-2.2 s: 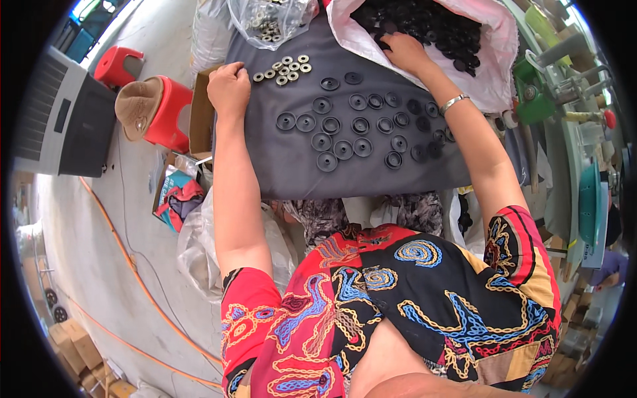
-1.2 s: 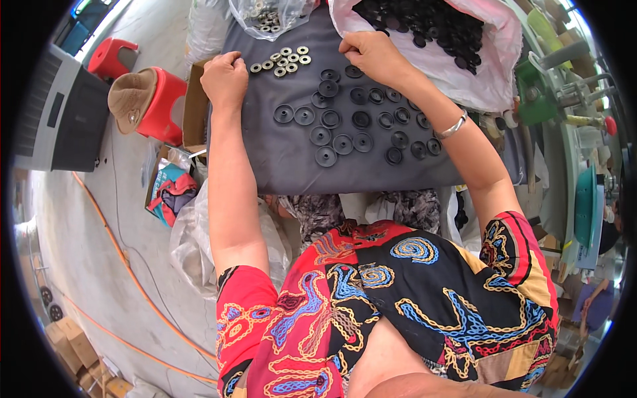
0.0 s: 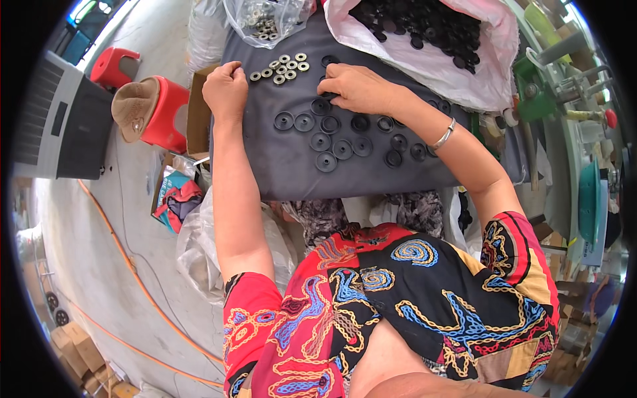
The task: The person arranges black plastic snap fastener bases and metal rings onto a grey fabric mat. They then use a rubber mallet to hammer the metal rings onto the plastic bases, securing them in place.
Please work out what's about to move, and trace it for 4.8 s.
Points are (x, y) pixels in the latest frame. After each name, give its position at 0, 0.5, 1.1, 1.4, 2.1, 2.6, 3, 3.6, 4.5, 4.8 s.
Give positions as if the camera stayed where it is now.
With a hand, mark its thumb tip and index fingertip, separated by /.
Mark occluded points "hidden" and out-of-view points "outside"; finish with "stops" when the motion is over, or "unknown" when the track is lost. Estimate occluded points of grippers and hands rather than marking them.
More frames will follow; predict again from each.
black plastic round base: (327, 94) (305, 87) stops
silver metal ring: (304, 66) (304, 66) hidden hidden hidden hidden (291, 68) (281, 109) stops
silver metal ring: (291, 75) (291, 75) (291, 75) (291, 75) (291, 75) (291, 75) (307, 78) (328, 83) hidden hidden
left hand: (237, 70)/(238, 64) (267, 76)/(266, 63) (249, 74)/(250, 66) (250, 73)/(250, 66) (252, 73)/(252, 66) (252, 72)/(252, 66) (254, 71)/(252, 64) (252, 70)/(251, 63) (238, 78)/(237, 72) (243, 76)/(243, 69)
right hand: (337, 102)/(321, 90) (311, 89)/(301, 78) (301, 72)/(298, 67) (302, 72)/(300, 68) (308, 90)/(303, 84) (300, 79)/(299, 73) (296, 74)/(293, 66) (331, 85)/(327, 79) (264, 95)/(265, 92) (266, 92)/(270, 90)

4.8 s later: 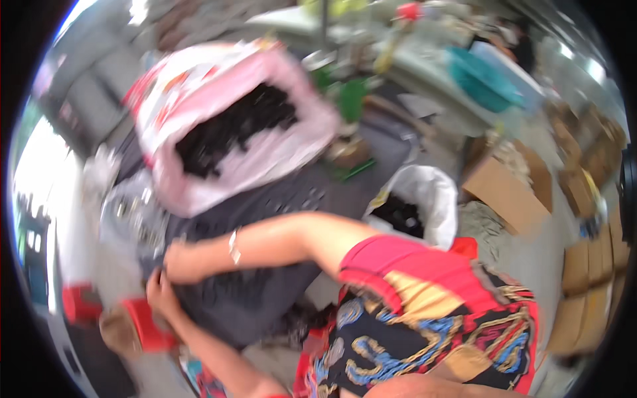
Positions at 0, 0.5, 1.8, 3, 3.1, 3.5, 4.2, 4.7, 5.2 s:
silver metal ring: (171, 271) (171, 271) hidden hidden hidden (215, 282) stops
silver metal ring: (175, 252) (175, 252) (175, 252) (175, 252) (175, 252) (175, 252) (175, 252) (184, 251) (194, 249)
right hand: (189, 267)/(189, 263) (211, 217)/(206, 212) (182, 266)/(179, 265) (184, 255)/(179, 255) (184, 254)/(180, 254) (224, 273)/(219, 271) (207, 266)/(206, 260) (186, 244)/(184, 243) (201, 249)/(194, 243)

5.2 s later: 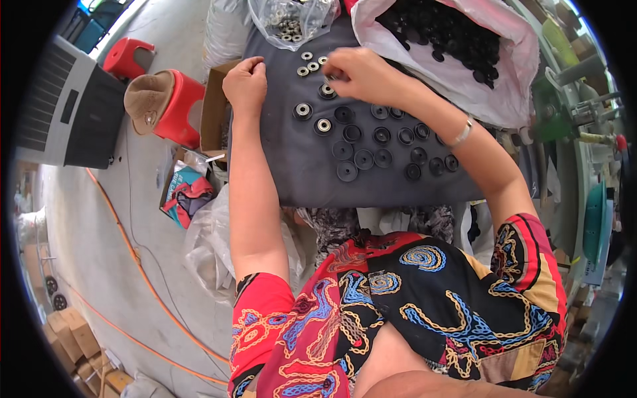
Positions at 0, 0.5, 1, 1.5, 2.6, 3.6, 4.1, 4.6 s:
silver metal ring: (329, 77) (344, 112) (342, 107) stops
silver metal ring: (303, 71) (303, 71) (303, 71) (303, 73) (338, 144) stops
silver metal ring: (323, 61) (323, 61) (323, 61) (323, 61) (323, 61) (347, 171) stops
right hand: (333, 83)/(330, 73) (353, 117)/(347, 109) (341, 92)/(342, 86) (312, 78)/(307, 73) (334, 84)/(333, 78) (356, 175)/(348, 166) (333, 105)/(338, 94) (324, 77)/(324, 67)

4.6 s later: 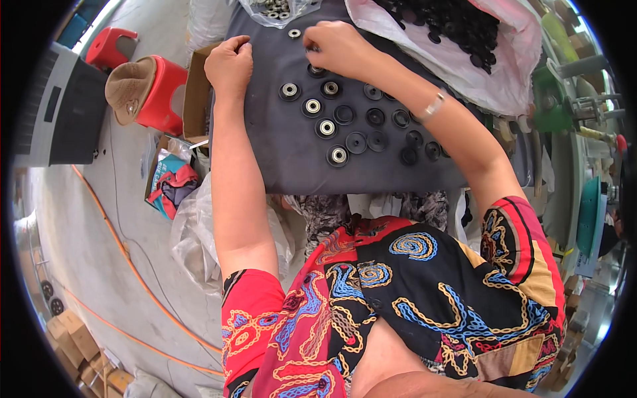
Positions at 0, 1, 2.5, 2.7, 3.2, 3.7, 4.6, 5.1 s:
silver metal ring: (313, 48) (358, 135) stops
silver metal ring: (295, 33) (295, 33) (377, 140) stops
right hand: (312, 55)/(313, 45) (337, 87)/(343, 80) (380, 143)/(378, 134) (388, 103)/(388, 96) (280, 6)/(274, 5) (281, 14)/(277, 13) (373, 54)/(364, 37) (371, 62)/(360, 46)

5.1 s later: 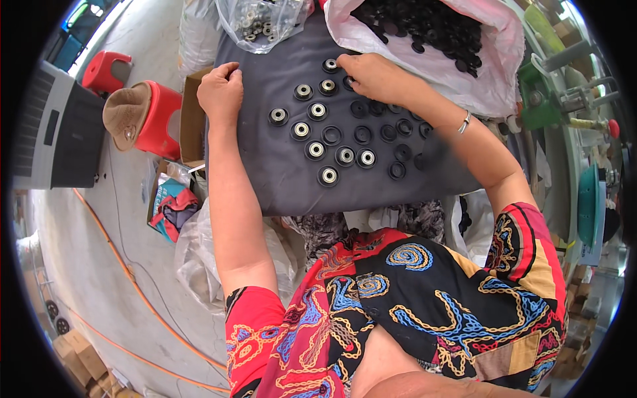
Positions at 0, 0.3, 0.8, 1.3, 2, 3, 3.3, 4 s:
right hand: (355, 80)/(343, 65) (334, 57)/(331, 51) (254, 41)/(246, 42) (259, 45)/(261, 41) (250, 44)/(241, 43) (370, 110)/(362, 101) (365, 112)/(365, 108) (368, 97)/(353, 77)

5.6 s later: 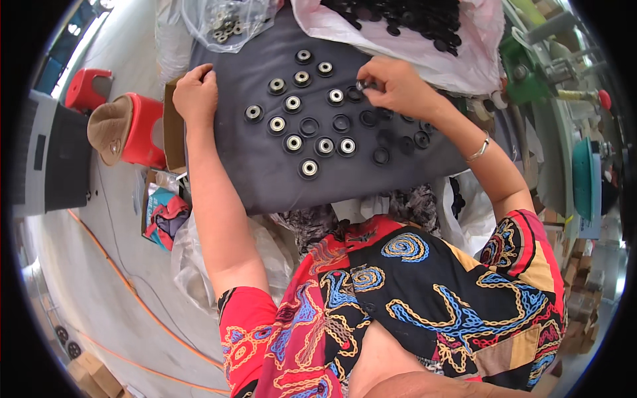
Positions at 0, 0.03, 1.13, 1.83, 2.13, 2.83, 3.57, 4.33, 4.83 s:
silver metal ring: (362, 86) (363, 89) (380, 92) (375, 91) (375, 91) (375, 91) (375, 91) hidden hidden
silver metal ring: hidden hidden hidden hidden hidden (220, 31) (383, 138) (391, 136) (391, 136)
right hand: (366, 92)/(361, 80) (367, 94)/(361, 82) (382, 97)/(379, 86) (324, 55)/(321, 45) (230, 35)/(218, 34) (228, 35)/(231, 30) (390, 145)/(386, 135) (222, 31)/(214, 31) (224, 31)/(223, 30)

